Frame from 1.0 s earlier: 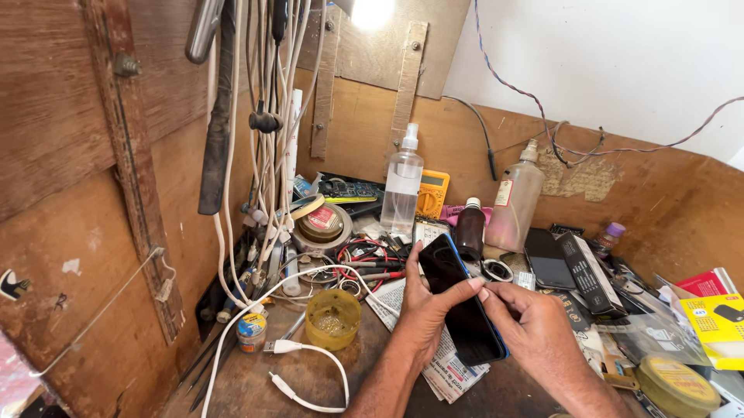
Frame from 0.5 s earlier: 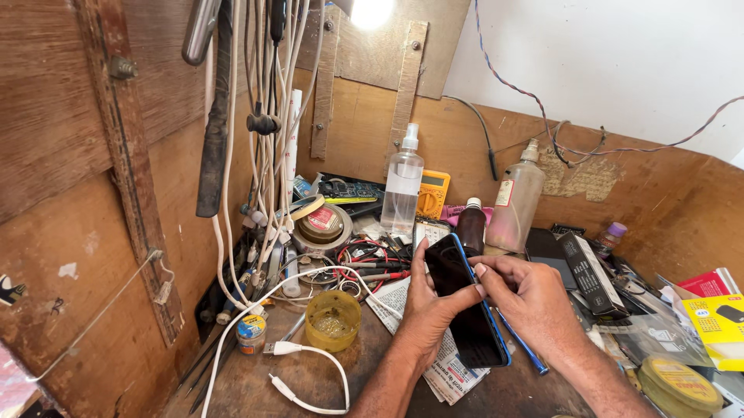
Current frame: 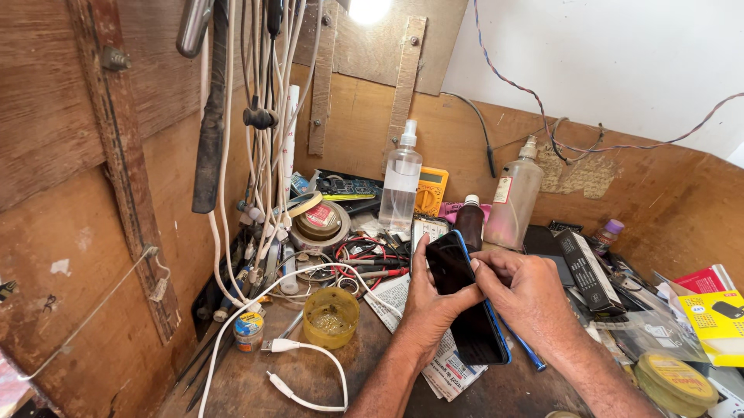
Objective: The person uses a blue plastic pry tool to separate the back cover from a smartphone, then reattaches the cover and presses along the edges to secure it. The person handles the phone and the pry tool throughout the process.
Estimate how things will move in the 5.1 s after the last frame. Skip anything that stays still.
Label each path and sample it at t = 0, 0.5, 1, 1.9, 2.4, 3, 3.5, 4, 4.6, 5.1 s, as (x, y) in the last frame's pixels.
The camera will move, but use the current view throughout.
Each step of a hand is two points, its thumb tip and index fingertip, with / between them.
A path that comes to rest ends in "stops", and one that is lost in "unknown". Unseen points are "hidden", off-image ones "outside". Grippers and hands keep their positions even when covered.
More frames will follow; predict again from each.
blue-edged smartphone: (466, 298) (467, 297) (466, 298) (466, 299) (466, 291) (464, 293) (444, 289) (451, 290) stops
left hand: (486, 288)/(428, 238) (487, 287)/(428, 238) (488, 288)/(428, 240) (485, 286)/(433, 239) (488, 287)/(431, 237) (486, 289)/(459, 240) (450, 270)/(433, 244) (461, 275)/(438, 243) (469, 293)/(439, 243) (471, 297)/(440, 239)
right hand: (478, 267)/(475, 257) (474, 262)/(475, 256) (472, 256)/(473, 252) (466, 243)/(460, 222) (466, 225)/(466, 232) (476, 221)/(471, 224) (491, 345)/(498, 310) (494, 340)/(511, 299) (489, 343)/(514, 301) (491, 344)/(517, 303)

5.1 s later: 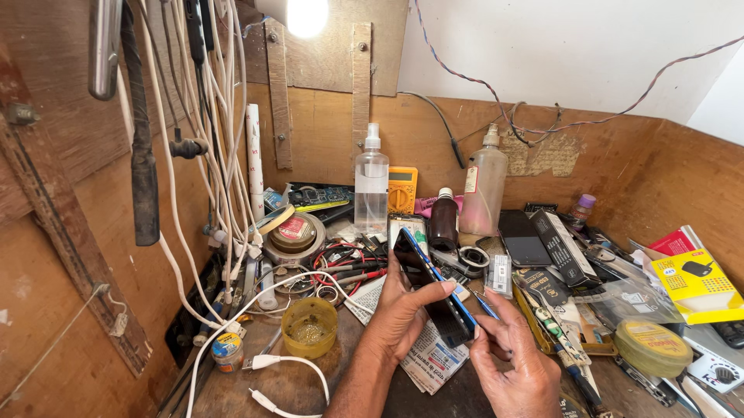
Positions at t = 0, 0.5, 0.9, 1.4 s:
blue-edged smartphone: (435, 287) (433, 280) (427, 276) (423, 274)
left hand: (449, 289)/(417, 236) (436, 281)/(415, 237) (419, 270)/(421, 239) (409, 258)/(409, 240)
right hand: (476, 332)/(496, 289) (468, 338)/(487, 300) (469, 331)/(470, 312) (475, 328)/(477, 302)

